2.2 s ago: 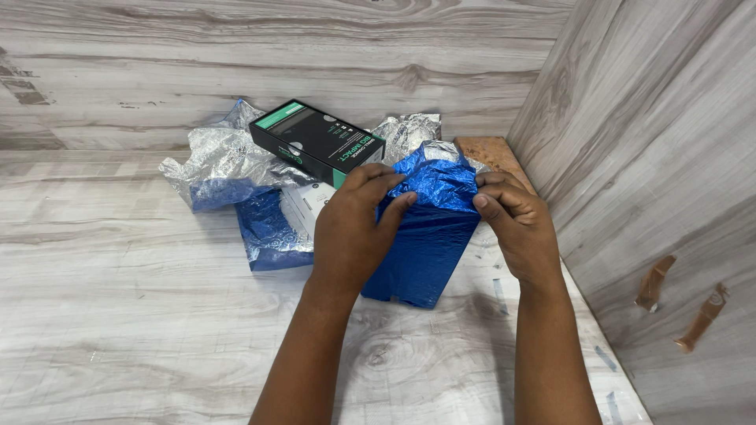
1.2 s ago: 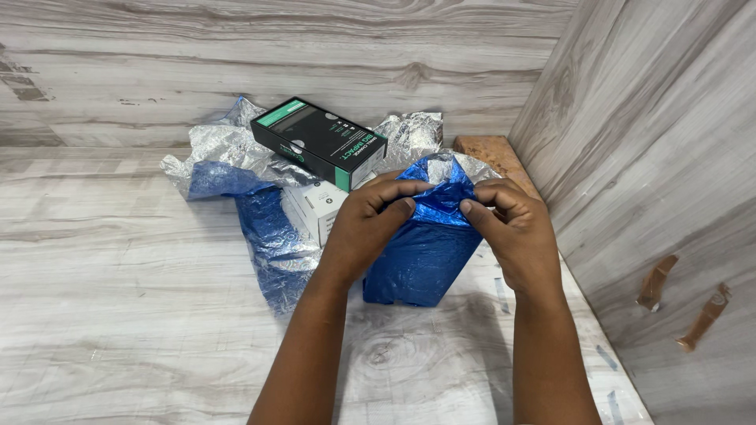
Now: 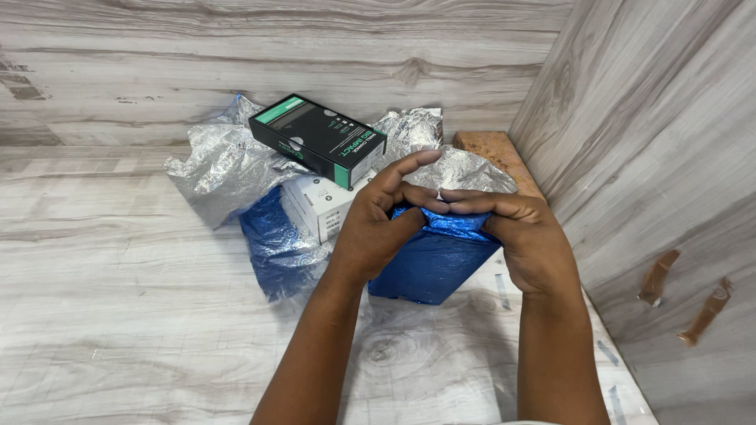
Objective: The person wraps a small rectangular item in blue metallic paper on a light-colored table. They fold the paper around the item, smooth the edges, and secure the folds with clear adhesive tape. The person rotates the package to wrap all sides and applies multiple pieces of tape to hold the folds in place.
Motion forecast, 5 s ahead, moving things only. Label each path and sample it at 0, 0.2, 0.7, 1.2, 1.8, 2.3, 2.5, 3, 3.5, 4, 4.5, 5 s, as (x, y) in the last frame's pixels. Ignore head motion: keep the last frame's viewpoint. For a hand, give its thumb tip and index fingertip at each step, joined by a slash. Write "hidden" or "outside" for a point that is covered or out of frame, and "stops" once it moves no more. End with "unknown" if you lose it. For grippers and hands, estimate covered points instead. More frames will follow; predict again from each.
left hand: (425, 220)/(435, 151) (419, 221)/(433, 154) (429, 246)/(435, 210) (439, 235)/(435, 204) (440, 228)/(440, 187) (428, 224)/(429, 197) (430, 222)/(432, 201) (430, 224)/(429, 210) (427, 232)/(422, 172) (415, 234)/(403, 201) (428, 236)/(414, 209) (424, 209)/(419, 194)
right hand: (476, 225)/(457, 208) (476, 226)/(455, 212) (473, 225)/(456, 221) (463, 207)/(449, 193) (463, 210)/(449, 204) (446, 207)/(439, 210) (447, 216)/(449, 219) (461, 234)/(455, 200) (467, 221)/(464, 207) (466, 222)/(463, 210) (462, 220)/(458, 207) (463, 217)/(460, 202)

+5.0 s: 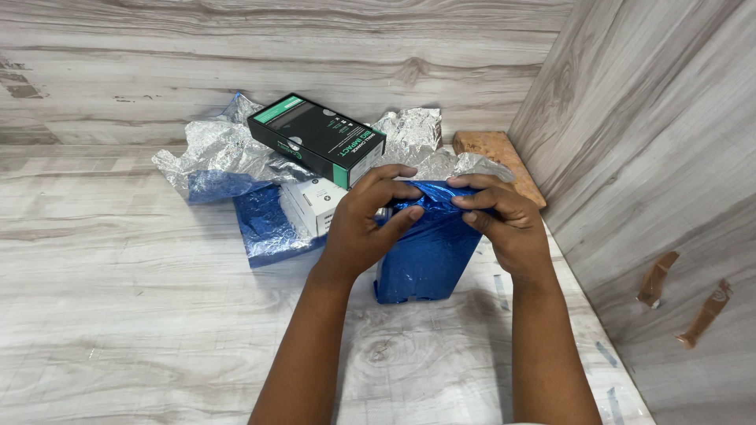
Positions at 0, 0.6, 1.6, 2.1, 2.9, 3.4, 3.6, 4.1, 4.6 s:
left hand: (422, 211)/(417, 196) (424, 208)/(418, 192) (415, 207)/(423, 205) (393, 205)/(404, 202) (432, 193)/(412, 156) (439, 203)/(412, 187) (438, 206)/(410, 187) (445, 217)/(420, 167) (443, 218)/(420, 172)
right hand: (461, 218)/(458, 204) (437, 229)/(454, 194) (432, 223)/(436, 217) (432, 239)/(428, 230) (442, 209)/(438, 207) (439, 214)/(431, 206) (443, 223)/(439, 218) (460, 252)/(466, 181) (459, 234)/(446, 202)

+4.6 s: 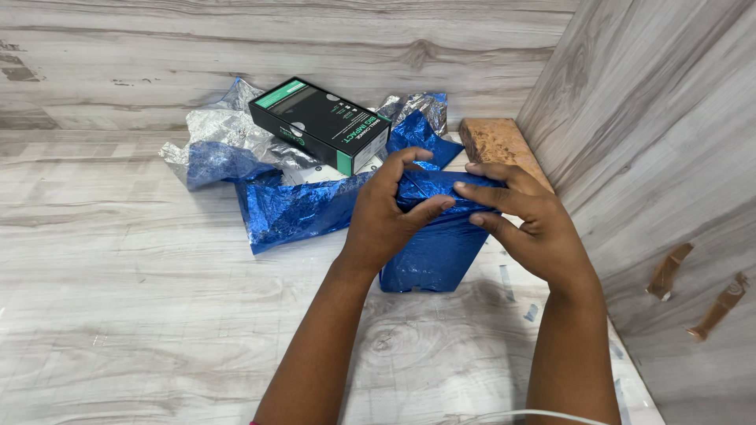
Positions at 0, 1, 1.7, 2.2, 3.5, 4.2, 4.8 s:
piece of clear adhesive tape: (504, 273) (504, 273) (506, 262) (509, 265) (497, 271) (466, 209) (464, 209)
left hand: (454, 205)/(431, 156) (463, 199)/(427, 177) (464, 198)/(426, 177) (464, 198)/(427, 174) (467, 203)/(430, 180) (465, 208)/(430, 182) (469, 212)/(432, 183)
right hand: (470, 222)/(458, 188) (520, 234)/(522, 169) (510, 271)/(505, 260) (510, 266)/(512, 265) (498, 287)/(502, 265) (462, 226)/(473, 203) (457, 214)/(467, 185)

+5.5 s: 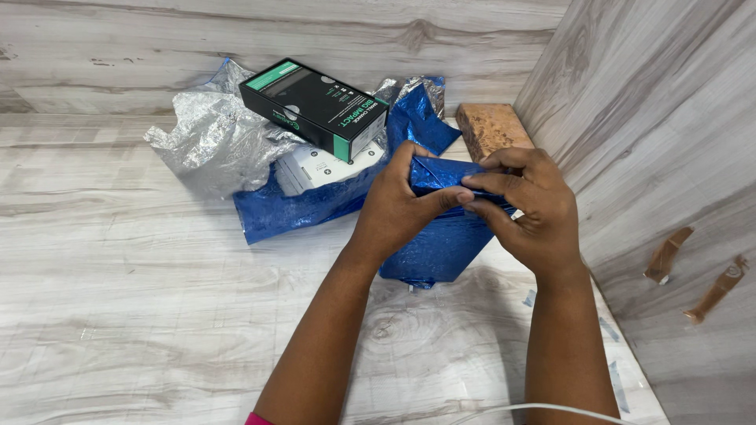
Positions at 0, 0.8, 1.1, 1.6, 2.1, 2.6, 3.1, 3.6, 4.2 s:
left hand: (473, 196)/(438, 168) (472, 197)/(430, 170) (470, 195)/(431, 169) (470, 194)/(429, 167) (464, 190)/(426, 166) (465, 193)/(425, 167) (465, 197)/(428, 171) (465, 197)/(427, 170) (461, 188)/(422, 167)
right hand: (460, 206)/(470, 180) (459, 219)/(464, 170) (458, 218)/(464, 173) (460, 222)/(466, 171) (457, 202)/(465, 163) (458, 227)/(478, 151) (461, 221)/(459, 169) (461, 237)/(461, 165) (458, 220)/(494, 121)

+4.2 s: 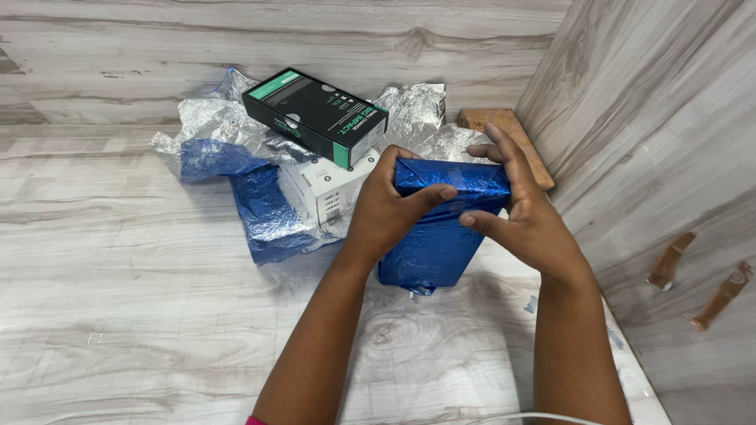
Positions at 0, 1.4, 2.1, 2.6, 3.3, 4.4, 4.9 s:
box wrapped in blue metallic paper: (442, 226) (481, 210) (472, 208) (470, 223) (472, 241) (456, 244) (456, 239)
piece of clear adhesive tape: (456, 191) hidden (446, 293) (456, 299) (447, 306) (424, 293) (424, 291)
left hand: (457, 192)/(420, 172) (468, 244)/(463, 192) (453, 207)/(446, 157) (455, 188)/(454, 158) (461, 195)/(471, 179) (462, 230)/(459, 182) (460, 226)/(449, 201)
right hand: (455, 224)/(490, 125) (491, 238)/(497, 167) (520, 194)/(519, 150) (503, 194)/(499, 153) (507, 198)/(494, 171) (507, 208)/(486, 197) (509, 210)/(489, 185)

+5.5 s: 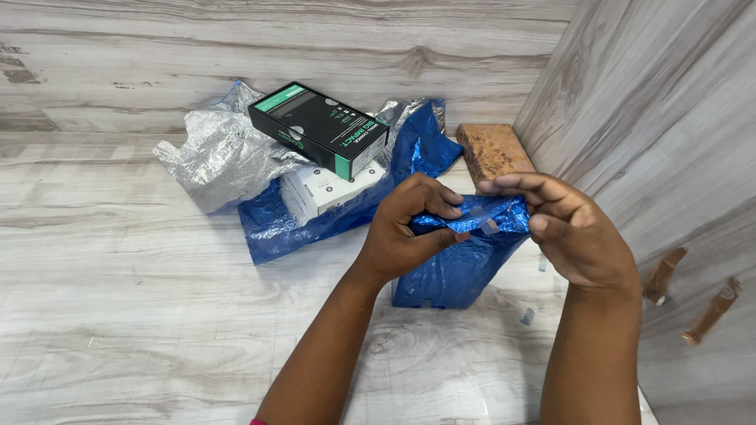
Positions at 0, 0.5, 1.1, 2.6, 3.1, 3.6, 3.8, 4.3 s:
right hand: (525, 220)/(504, 182) (518, 218)/(503, 202) (520, 216)/(514, 215) (505, 208)/(509, 202) (485, 232)/(496, 221) (478, 245)/(482, 220) (479, 251)/(480, 221) (471, 262)/(479, 225)

